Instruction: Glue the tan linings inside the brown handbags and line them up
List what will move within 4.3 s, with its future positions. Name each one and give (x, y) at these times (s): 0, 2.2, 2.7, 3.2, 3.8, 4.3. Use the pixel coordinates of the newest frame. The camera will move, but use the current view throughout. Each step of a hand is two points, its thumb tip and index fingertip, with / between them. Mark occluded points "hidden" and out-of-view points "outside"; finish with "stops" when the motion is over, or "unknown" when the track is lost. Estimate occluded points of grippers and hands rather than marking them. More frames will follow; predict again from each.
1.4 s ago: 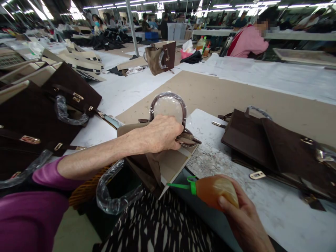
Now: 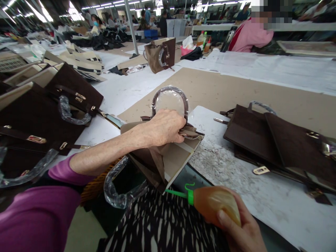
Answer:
glue bottle with green nozzle: (215, 204) hidden (292, 62) (268, 63) (282, 54) (323, 74)
brown handbag with tan lining: (160, 153) (190, 129) (195, 143) (202, 119) (204, 123) (211, 133)
left hand: (179, 135)/(175, 131) (232, 184)/(219, 171) unknown

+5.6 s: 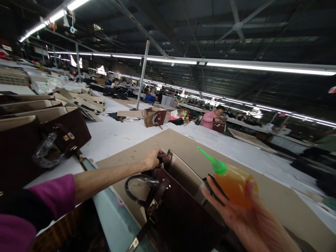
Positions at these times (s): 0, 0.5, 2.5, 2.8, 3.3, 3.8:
glue bottle with green nozzle: (235, 185) (236, 187) (249, 218) (247, 216) (253, 226) (248, 230)
brown handbag with tan lining: (181, 206) (180, 199) (146, 221) (146, 220) (146, 222) (149, 226)
right hand: (250, 177)/(227, 174) (249, 176)/(237, 174) (251, 222)/(256, 205) (248, 219)/(253, 203) (255, 230)/(259, 210) (249, 234)/(253, 214)

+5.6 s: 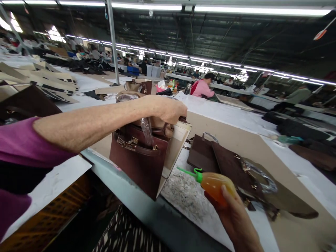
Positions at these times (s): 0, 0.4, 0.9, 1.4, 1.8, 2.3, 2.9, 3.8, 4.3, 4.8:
glue bottle with green nozzle: (217, 188) (201, 176) (197, 178) (193, 187) (192, 193) (193, 195) (192, 200) (187, 217) (182, 230) (185, 229)
brown handbag with tan lining: (149, 153) (147, 153) (145, 160) (142, 167) (132, 180) (130, 187) (129, 190) (127, 191) stops
left hand: (171, 124)/(178, 126) (163, 138)/(167, 133) (158, 150)/(165, 142) (147, 164)/(162, 159) (134, 192)/(152, 177) (129, 194)/(145, 186) (131, 193)/(144, 187) (129, 192)/(144, 186) stops
right hand: (222, 186)/(218, 177) (202, 175)/(206, 168) (196, 180)/(201, 170) (193, 189)/(197, 178) (191, 195)/(195, 184) (193, 194)/(196, 185) (194, 196)/(193, 189) (189, 212)/(186, 201) (185, 227)/(181, 208) (186, 223)/(180, 210)

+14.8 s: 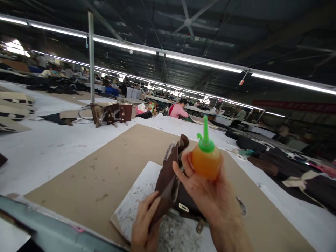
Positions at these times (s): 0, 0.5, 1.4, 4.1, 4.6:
glue bottle with green nozzle: (206, 160) (203, 178) (205, 167) (210, 176) (222, 196)
brown handbag with tan lining: (169, 178) (167, 195) (160, 193) (150, 197) (138, 203)
left hand: (156, 215)/(160, 199) (157, 205)/(159, 189) (129, 196)/(132, 204) (151, 166)/(148, 169) (156, 166)/(156, 166)
right hand: (218, 153)/(202, 150) (212, 171)/(197, 168) (216, 158)/(203, 158) (220, 167)/(208, 166) (226, 192)/(219, 183)

